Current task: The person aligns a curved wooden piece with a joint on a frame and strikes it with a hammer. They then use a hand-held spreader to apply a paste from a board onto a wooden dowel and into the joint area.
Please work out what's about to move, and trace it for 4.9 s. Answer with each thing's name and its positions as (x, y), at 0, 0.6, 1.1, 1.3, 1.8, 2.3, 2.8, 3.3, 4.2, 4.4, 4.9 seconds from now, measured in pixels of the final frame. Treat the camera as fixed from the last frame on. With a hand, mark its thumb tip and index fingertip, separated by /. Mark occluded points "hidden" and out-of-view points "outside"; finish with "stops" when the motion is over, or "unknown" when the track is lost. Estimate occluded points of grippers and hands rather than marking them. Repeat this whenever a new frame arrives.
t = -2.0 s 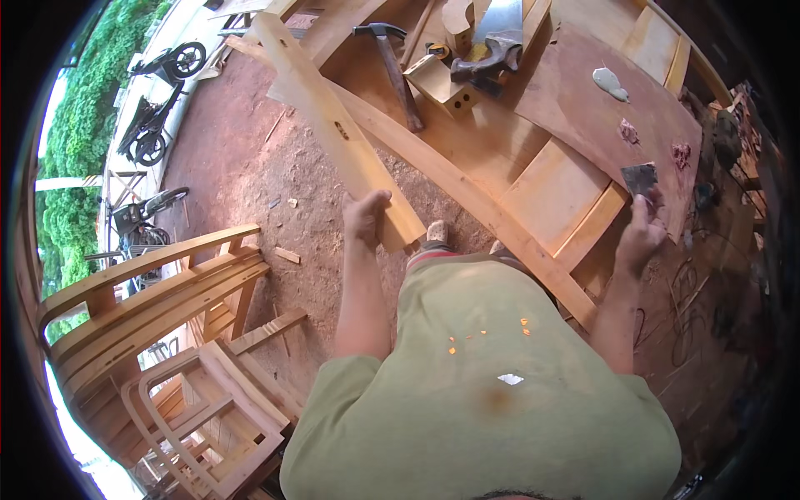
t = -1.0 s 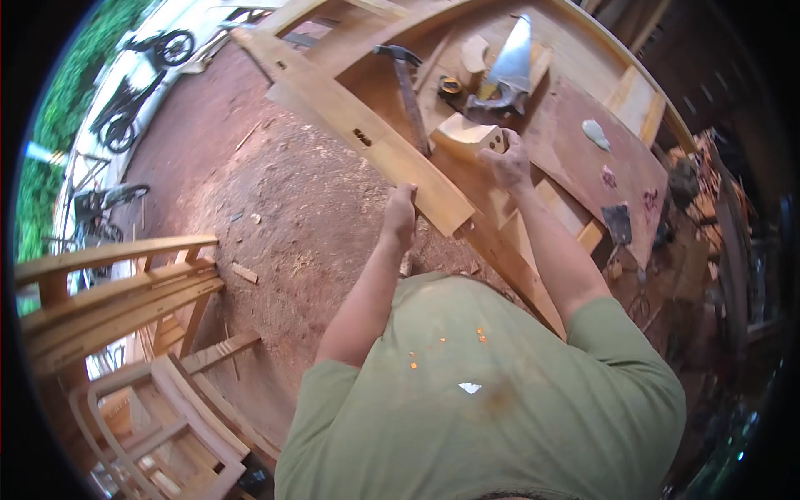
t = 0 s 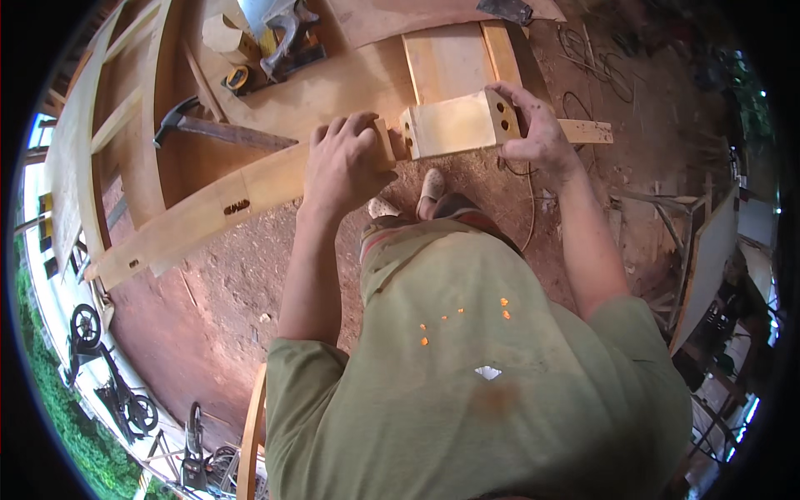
long wooden plank with mortise slots: (244, 200) (237, 206) (238, 203) (236, 202) (239, 199) (245, 190) (244, 190) (234, 201) (249, 193) (252, 191) (254, 179)
left hand: (384, 175)/(374, 142) (385, 173)/(370, 140) (388, 175)/(374, 135) (390, 174)/(376, 139) (390, 178)/(379, 146) (386, 179)/(373, 139) (389, 176)/(377, 141) (368, 170)/(364, 150) (364, 176)/(354, 148) (360, 179)/(348, 153) (240, 116)/(221, 132)
right hand: (506, 146)/(488, 93) (497, 137)/(475, 82) (491, 111)/(481, 72) (482, 124)/(462, 89) (476, 136)/(460, 99) (469, 127)/(460, 98) (525, 111)/(491, 98) (474, 124)/(466, 100) (453, 114)/(458, 87) (457, 106)/(459, 80) (547, 117)/(541, 105)

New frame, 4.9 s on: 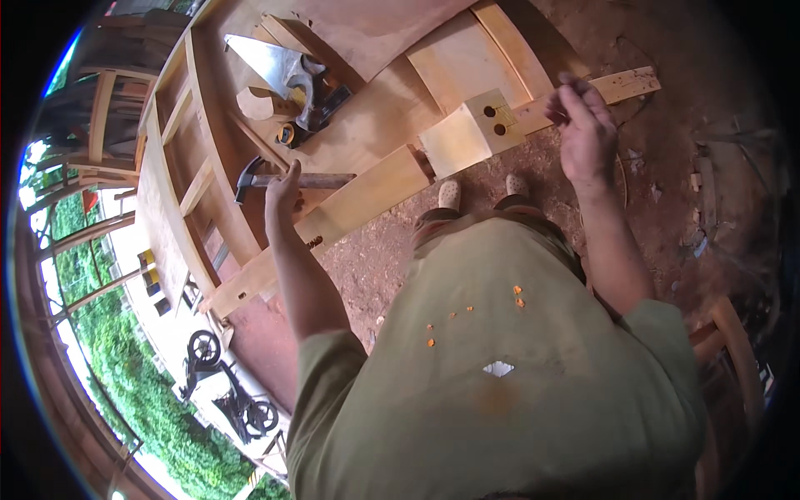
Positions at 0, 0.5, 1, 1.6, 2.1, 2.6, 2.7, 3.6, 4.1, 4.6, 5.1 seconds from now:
long wooden plank with mortise slots: (322, 227) (322, 227) (322, 227) (316, 224) (322, 219) (373, 197) (377, 195) stops
curved wooden block with drilled holes: (468, 135) (468, 135) (468, 135) (465, 134) (454, 143) (462, 139) (467, 140) (474, 149) (475, 154) stops
claw hammer with wooden handle: (288, 181) (279, 188) (571, 224) (544, 155) (528, 158) (530, 117) (529, 102) (526, 106) (524, 109) (549, 121) (564, 157)
left hand: (300, 166)/(290, 181) (307, 181)/(297, 179) (439, 203)/(424, 168) (444, 184)/(415, 157) (442, 184)/(418, 165) (444, 101)/(452, 112) (453, 92)/(434, 118) (464, 138)/(476, 134) (462, 140)/(473, 140) (462, 140)/(476, 143) (462, 147)/(472, 141)
right hand: (563, 88)/(555, 76) (608, 159)/(606, 146) (591, 206)/(592, 194) (540, 167)/(550, 135) (536, 172)/(541, 137) (597, 160)/(622, 119) (573, 179)/(592, 118) (606, 176)/(646, 134) (582, 179)/(614, 135) (598, 189)/(634, 151) (559, 199)/(576, 169)

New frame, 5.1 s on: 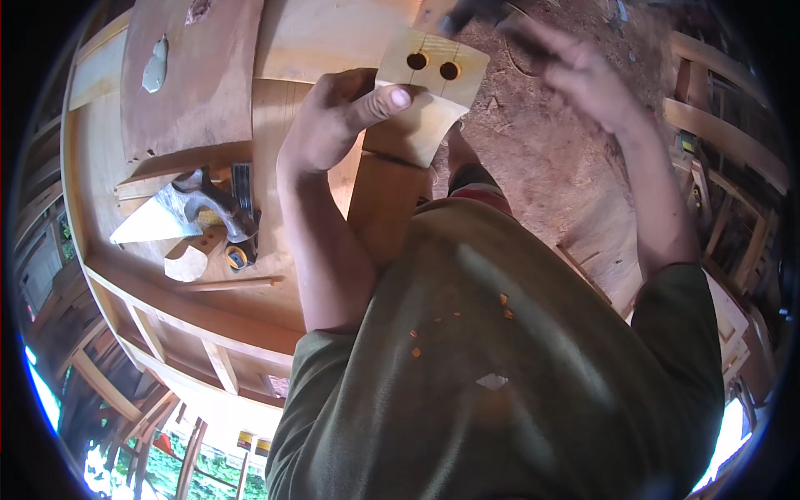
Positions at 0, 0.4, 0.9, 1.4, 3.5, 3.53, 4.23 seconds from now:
long wooden plank with mortise slots: (379, 222) (386, 249) (386, 193) (347, 261) (443, 99) (444, 96) (423, 113)
curved wooden block with drilled holes: (422, 100) (392, 101) (375, 101) (379, 89) (396, 0) outside (382, 6)
claw hammer with wooden handle: (506, 25) (513, 54) (498, 102) (464, 87) (545, 48) (530, 45) (573, 58)
left hand: (416, 98)/(408, 85) (416, 151)/(356, 129) (414, 197)/(360, 181) (361, 306)/(345, 309) outside outside outside
right hand: (539, 69)/(524, 29) (509, 88)/(506, 43) (470, 102)/(477, 92) (435, 86)/(423, 69) (542, 16)/(537, 24) (528, 15)/(522, 24) (582, 26)/(578, 33)

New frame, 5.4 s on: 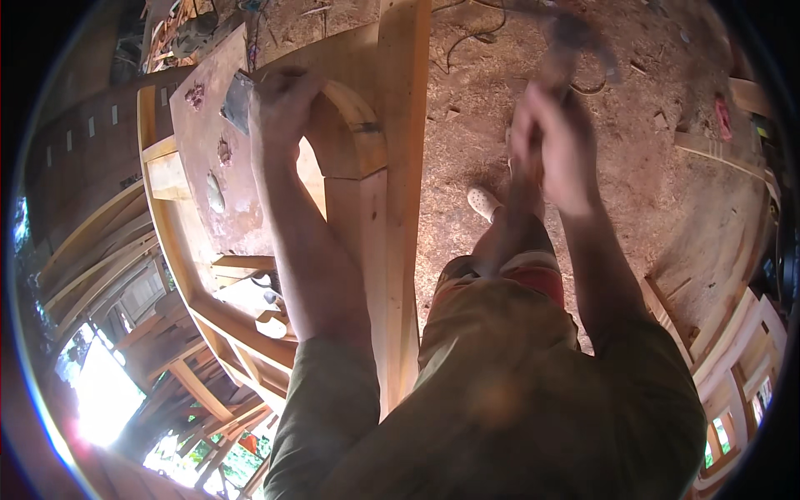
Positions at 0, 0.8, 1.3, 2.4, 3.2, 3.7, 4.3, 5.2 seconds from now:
long wooden plank with mortise slots: (365, 262) (361, 281) (378, 208) (385, 216) (376, 222) (371, 230) (365, 221) (354, 217)
curved wooden block with drilled holes: (346, 129) (320, 121) (349, 63) (354, 74) (345, 83) (337, 92) (335, 98) (332, 100)
claw hammer with wooden handle: (540, 125) (568, 185) (517, 115) (502, 87) (470, 133) (497, 150) (476, 69) (464, 179)
left hand: (316, 76)/(310, 72) (368, 177)/(336, 152) (281, 19)/(295, 45) (319, 11)/(336, 20) (311, 21)/(332, 27) (297, 34)/(317, 38) (298, 41)/(318, 46) (297, 46)/(313, 48)
right hand: (527, 95)/(521, 99) (553, 176)/(548, 169) (501, 77)/(487, 85) (499, 48)/(490, 62) (472, 104)/(470, 110) (479, 141)/(472, 146) (473, 29)/(463, 49) (449, 187)/(447, 188)

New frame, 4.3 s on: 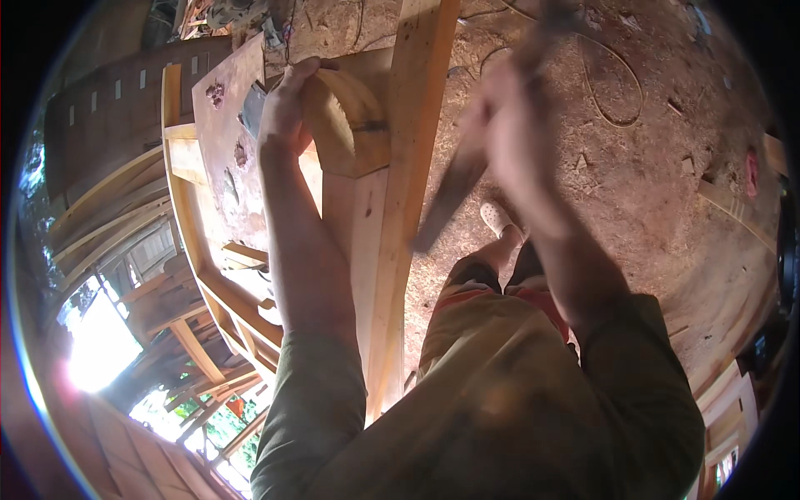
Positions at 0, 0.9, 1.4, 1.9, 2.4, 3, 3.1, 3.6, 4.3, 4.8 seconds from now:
long wooden plank with mortise slots: (359, 256) (349, 251) (349, 248) (386, 186) (414, 45) (391, 49) (388, 56) (423, 18) (443, 16) (448, 34)
curved wooden block with drilled holes: (346, 122) (344, 125) (344, 119) (392, 63) outside outside outside outside outside outside
claw hammer with wooden handle: (488, 119) (458, 226) (685, 214) (700, 146) (680, 96) (623, 21) outside outside hidden hidden
left hand: (311, 63)/(332, 67) (310, 68)/(328, 69) (296, 65)/(311, 59) (372, 13)/(377, 13) outside outside outside outside outside outside
right hand: (490, 74)/(477, 93) (442, 233)/(441, 231) (672, 204)/(677, 197) (684, 122)/(688, 125) (664, 85)/(661, 76) outside/(603, 10) outside outside unknown

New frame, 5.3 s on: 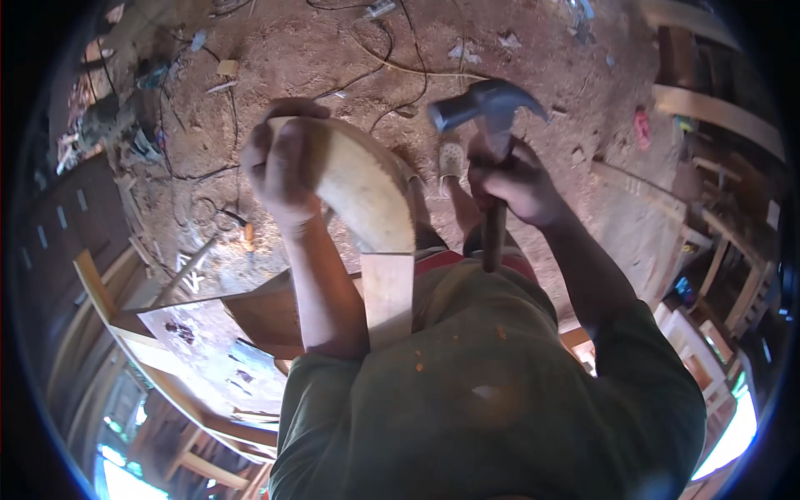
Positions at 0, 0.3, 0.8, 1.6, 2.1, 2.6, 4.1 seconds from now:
long wooden plank with mortise slots: (389, 306) (387, 310) (382, 308) (377, 313) (383, 302) (385, 309) (398, 332)
curved wooden block with drilled holes: (356, 179) (334, 189) (329, 187) (363, 180) (379, 192) (377, 199) (329, 185)
claw hammer with wooden handle: (495, 162) (486, 158) (516, 176) (547, 201) (551, 171) (539, 176) (453, 202)
left hand: (287, 125)/(315, 120) (250, 132)/(288, 116) (241, 132)/(284, 115) (302, 125)/(336, 127) (303, 97)/(344, 122) (302, 109)/(342, 123) (310, 139)/(302, 128)
right hand: (474, 176)/(464, 148) (474, 155)/(463, 140) (489, 164)/(479, 151) (548, 191)/(531, 184) (549, 129)/(532, 138) (539, 140)/(520, 144) (452, 224)/(443, 217)

